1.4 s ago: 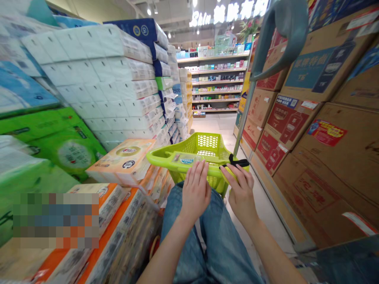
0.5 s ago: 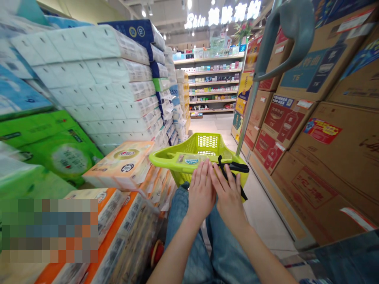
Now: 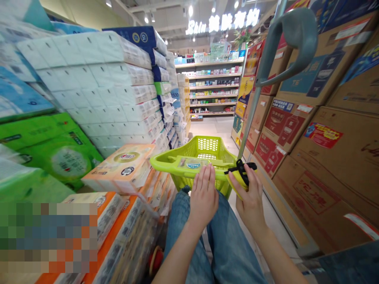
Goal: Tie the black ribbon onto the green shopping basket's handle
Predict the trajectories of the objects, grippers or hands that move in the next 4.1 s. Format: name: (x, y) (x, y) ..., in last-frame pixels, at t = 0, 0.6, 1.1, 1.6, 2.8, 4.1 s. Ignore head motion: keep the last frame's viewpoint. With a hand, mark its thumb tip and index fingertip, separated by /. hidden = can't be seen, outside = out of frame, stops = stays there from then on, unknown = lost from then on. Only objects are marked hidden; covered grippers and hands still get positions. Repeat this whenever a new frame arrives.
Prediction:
yellow and grey cloth with black ribbon trim: (242, 177) (242, 181) (251, 186) (254, 181) (242, 174) (238, 174)
right hand: (241, 189)/(230, 175) (240, 186)/(249, 167) (247, 179)/(249, 180) (254, 170)/(263, 168) (245, 189)/(239, 165) (238, 193)/(234, 170)

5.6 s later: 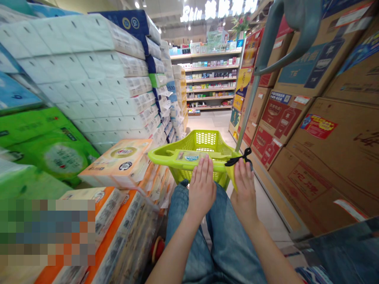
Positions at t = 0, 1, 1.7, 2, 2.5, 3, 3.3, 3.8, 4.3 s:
yellow and grey cloth with black ribbon trim: (239, 168) (243, 165) (230, 167) (240, 166) (228, 169) (246, 167) (238, 168) (246, 166) (230, 169)
right hand: (240, 185)/(237, 162) (238, 181)/(242, 155) (218, 182)/(213, 162) (239, 183)/(232, 162) (217, 185)/(215, 163) (245, 186)/(242, 160) (227, 185)/(226, 164) (244, 186)/(241, 162) (218, 186)/(213, 166)

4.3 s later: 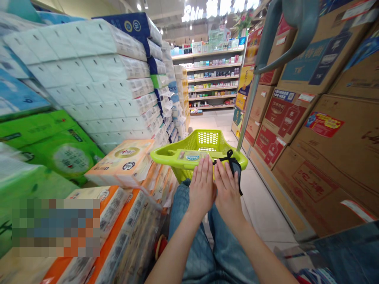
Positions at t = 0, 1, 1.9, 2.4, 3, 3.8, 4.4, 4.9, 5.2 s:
yellow and grey cloth with black ribbon trim: (231, 169) (240, 169) (241, 165) (235, 166) (246, 163) (248, 163) (233, 168) (241, 166) (233, 169)
right hand: (219, 186)/(214, 165) (235, 186)/(228, 164) (235, 181)/(227, 160) (222, 181)/(217, 159) (241, 182)/(240, 156) (243, 182)/(242, 156) (222, 185)/(216, 163) (231, 182)/(229, 158) (223, 186)/(216, 165)

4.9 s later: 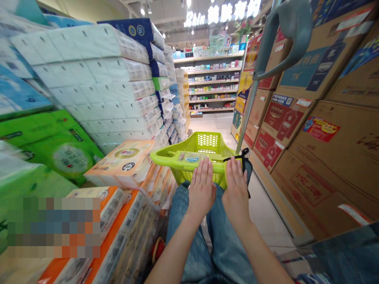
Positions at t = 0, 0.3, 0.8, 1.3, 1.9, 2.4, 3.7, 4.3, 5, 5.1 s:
yellow and grey cloth with black ribbon trim: (240, 168) (231, 171) (229, 171) (252, 169) (243, 171) (232, 172) (244, 168) stops
right hand: (230, 184)/(227, 160) (222, 188)/(216, 167) (219, 187)/(215, 165) (246, 187)/(249, 161) (237, 187)/(233, 164) (218, 188)/(213, 167) (231, 185)/(228, 161) (243, 186)/(240, 159) (242, 186)/(241, 159) (237, 185)/(237, 159)

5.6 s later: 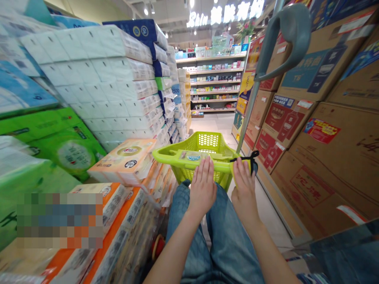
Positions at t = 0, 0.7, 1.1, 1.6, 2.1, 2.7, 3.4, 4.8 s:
yellow and grey cloth with black ribbon trim: (246, 166) (247, 167) (243, 167) (252, 167) (235, 170) stops
right hand: (239, 185)/(235, 161) (238, 186)/(234, 163) (231, 184)/(230, 160) (246, 184)/(245, 158) (225, 187)/(218, 165) (223, 187)/(214, 166) stops

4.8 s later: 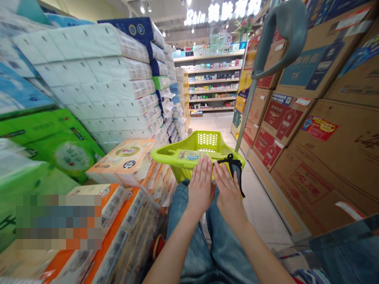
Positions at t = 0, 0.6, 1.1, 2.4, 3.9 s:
yellow and grey cloth with black ribbon trim: (232, 170) (247, 166) (242, 166) (239, 167) (245, 161)
right hand: (222, 186)/(212, 166) (235, 183)/(233, 159) (235, 183)/(229, 160) (226, 181)/(222, 159) (248, 169)/(232, 159)

